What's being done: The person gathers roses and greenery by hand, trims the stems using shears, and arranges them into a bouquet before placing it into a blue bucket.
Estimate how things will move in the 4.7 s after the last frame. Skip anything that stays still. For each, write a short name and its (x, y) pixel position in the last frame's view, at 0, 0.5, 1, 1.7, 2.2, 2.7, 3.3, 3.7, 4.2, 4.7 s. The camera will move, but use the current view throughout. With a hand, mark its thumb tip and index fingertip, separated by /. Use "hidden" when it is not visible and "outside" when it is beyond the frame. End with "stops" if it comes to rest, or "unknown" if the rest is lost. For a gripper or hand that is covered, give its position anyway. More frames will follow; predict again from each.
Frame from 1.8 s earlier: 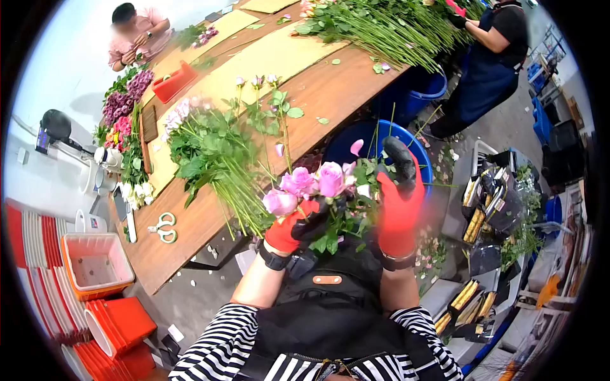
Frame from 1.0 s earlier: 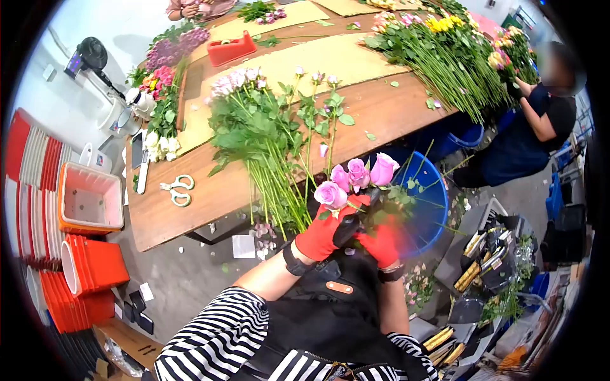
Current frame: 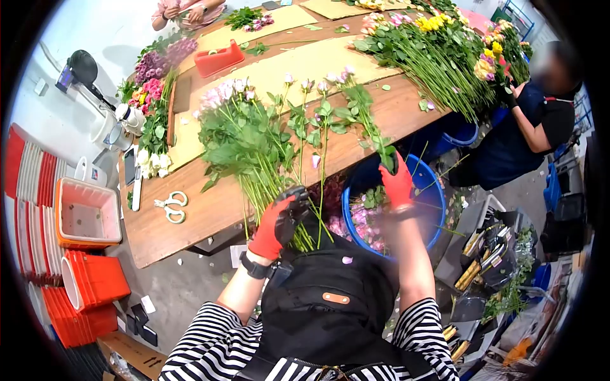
pair of pink roses: (324, 116) (324, 118) (322, 121) (321, 195) (331, 208) (351, 220) (357, 234) (352, 223) (364, 121) (368, 107)
left hand: (292, 207)/(298, 193) (293, 205)/(300, 192) (286, 190)/(294, 178) (301, 169)/(316, 153) (317, 222)/(316, 199) (337, 234)/(342, 202) (357, 250)/(361, 221) (348, 234)/(343, 205) (300, 168)/(295, 153) (310, 154)/(281, 131)
right hand: (382, 169)/(395, 154) (310, 207)/(316, 199) (346, 204)/(352, 193) (378, 261)/(381, 248) (378, 269)/(376, 264) (376, 257)/(376, 247) (374, 253)/(373, 243) (371, 253)/(375, 241) (396, 232)/(402, 223) (380, 188)/(397, 173)

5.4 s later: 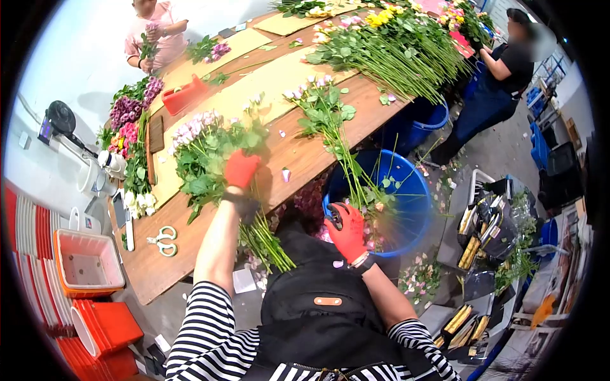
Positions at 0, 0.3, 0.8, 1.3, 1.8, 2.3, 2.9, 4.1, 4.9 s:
bunch of three pink roses: (251, 138) (224, 115) (271, 136) (317, 118) (282, 159) (307, 118) (288, 201) (294, 227) (302, 223)
left hand: (254, 155)/(248, 153) (224, 141)/(227, 141) (271, 167)/(275, 156) (285, 193)/(273, 178) (282, 182)/(277, 183) (270, 195)/(271, 193) (279, 211)/(271, 181) (260, 197)/(274, 189) (296, 224)/(295, 196)
right hand: (326, 221)/(334, 205) (301, 206)/(308, 184) (314, 205)/(311, 189) (336, 187)/(338, 179) (288, 210)/(292, 200) (307, 190)/(312, 175) (355, 249)/(355, 235) (355, 259)/(353, 246) (359, 243)/(364, 225)

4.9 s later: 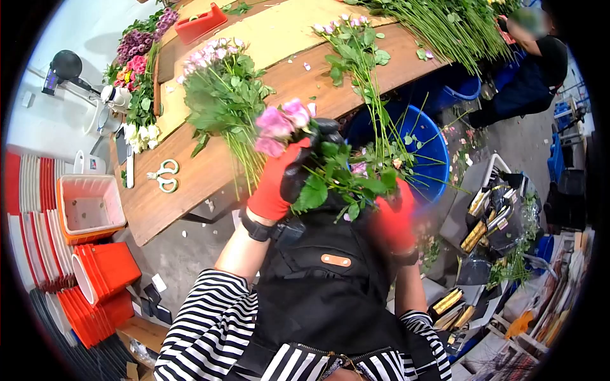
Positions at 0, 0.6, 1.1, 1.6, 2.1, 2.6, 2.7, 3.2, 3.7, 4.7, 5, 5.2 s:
bunch of three pink roses: (326, 164) (338, 174) (368, 189) (377, 174) (379, 179) (376, 180) (374, 179) (374, 176) (372, 169) (368, 174) (337, 150) (298, 136)
left hand: (320, 165)/(323, 130) (342, 181)/(349, 155) (373, 211)/(382, 160) (364, 191)/(375, 159) (362, 209)/(372, 200) (361, 212)/(370, 202) (363, 207)/(371, 201) (365, 197)/(371, 167) (366, 196)/(372, 181) (367, 199)/(360, 158) (302, 131)/(318, 115) (239, 95)/(252, 74)
right hand: (379, 199)/(389, 179) (384, 197)/(410, 156) (390, 194)/(405, 154) (418, 186)/(437, 153) (416, 170)/(407, 157) (437, 168)/(421, 160) (438, 168)/(430, 155) (407, 189)/(428, 165) (416, 174)/(412, 161) (389, 196)/(400, 163) (348, 214)/(363, 171) (352, 211)/(359, 177)

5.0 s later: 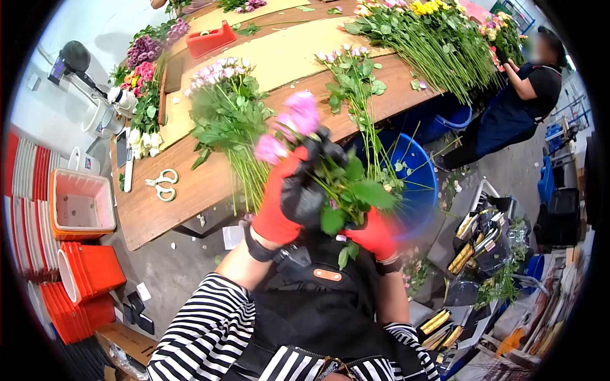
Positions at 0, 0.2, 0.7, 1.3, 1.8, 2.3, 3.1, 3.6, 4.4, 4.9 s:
bunch of three pink roses: (334, 171) (299, 157) (355, 107) (349, 83) (347, 80) hidden hidden hidden hidden hidden
bunch of five pink roses: hidden hidden hidden hidden (260, 120) (300, 108) (316, 147) (311, 174) (365, 226) (362, 219)
left hand: (308, 152)/(322, 139) (254, 115)/(266, 98) (266, 132)/(280, 124) (236, 185)/(222, 170) (264, 189)/(256, 180) (255, 190)/(231, 173) (298, 189)/(308, 160) (307, 188)/(308, 167) (358, 246)/(368, 209) (359, 242)/(363, 202)
right hand: (340, 232)/(355, 193) (344, 228)/(351, 198) (380, 191)/(380, 178) (342, 127)/(360, 107) (274, 161)/(282, 144) (311, 154)/(310, 152) (355, 220)/(362, 205) (350, 223)/(359, 204) (404, 225)/(393, 193) (397, 223)/(389, 189)

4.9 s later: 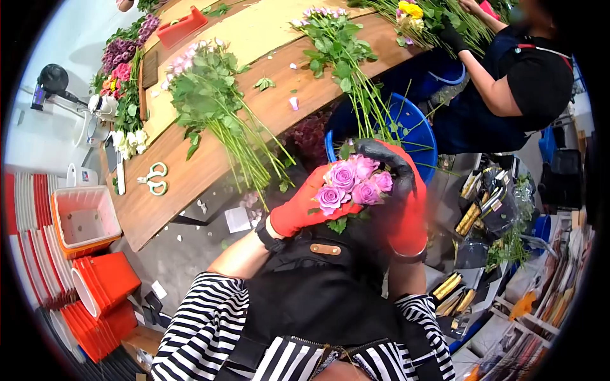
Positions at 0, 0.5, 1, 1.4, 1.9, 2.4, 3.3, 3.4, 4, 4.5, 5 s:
bunch of five pink roses: (351, 186) (340, 178) (326, 174) (322, 175) (325, 189) (309, 185) (301, 192) (312, 205) (329, 205) (320, 180) (305, 153)
left hand: (352, 211)/(352, 166) (344, 203)/(346, 156) (333, 199)/(335, 156) (330, 203)/(330, 156) (326, 197)/(337, 158) (316, 209)/(320, 160) (306, 200)/(331, 166) (312, 209)/(336, 184) (323, 226)/(331, 168) (320, 189)/(301, 162) (305, 181)/(309, 163)
right hand: (389, 186)/(377, 149) (389, 177)/(375, 136) (371, 185)/(376, 144) (367, 183)/(374, 143) (362, 181)/(373, 145) (358, 185)/(371, 149) (364, 159)/(362, 125) (353, 174)/(343, 130) (356, 184)/(326, 149) (346, 146)/(342, 116) (358, 152)/(348, 107)

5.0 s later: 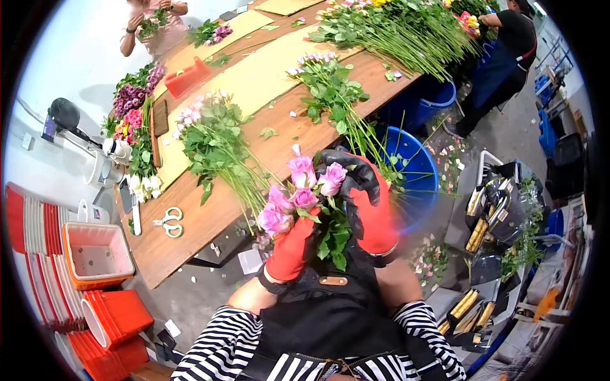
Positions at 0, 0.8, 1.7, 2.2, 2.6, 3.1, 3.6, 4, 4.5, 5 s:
bunch of five pink roses: (305, 197) (306, 200) (308, 205) (306, 195) (301, 194) (306, 197) (292, 188) (304, 201) (304, 191) (299, 193)
left hand: (307, 220)/(310, 204) (311, 225)/(313, 205) (318, 226)/(305, 196) (309, 221)/(318, 205) (309, 213)/(320, 199) (314, 221)/(317, 198) (303, 210)/(312, 200) (319, 224)/(319, 208) (306, 210)/(319, 205) (309, 214)/(318, 207)
right hand: (348, 192)/(336, 155) (340, 201)/(356, 184) (345, 204)/(358, 181) (347, 203)/(358, 184) (369, 184)/(371, 166) (341, 200)/(353, 189) (361, 189)/(377, 169) (338, 199)/(352, 180) (345, 202)/(360, 193) (328, 201)/(348, 175)

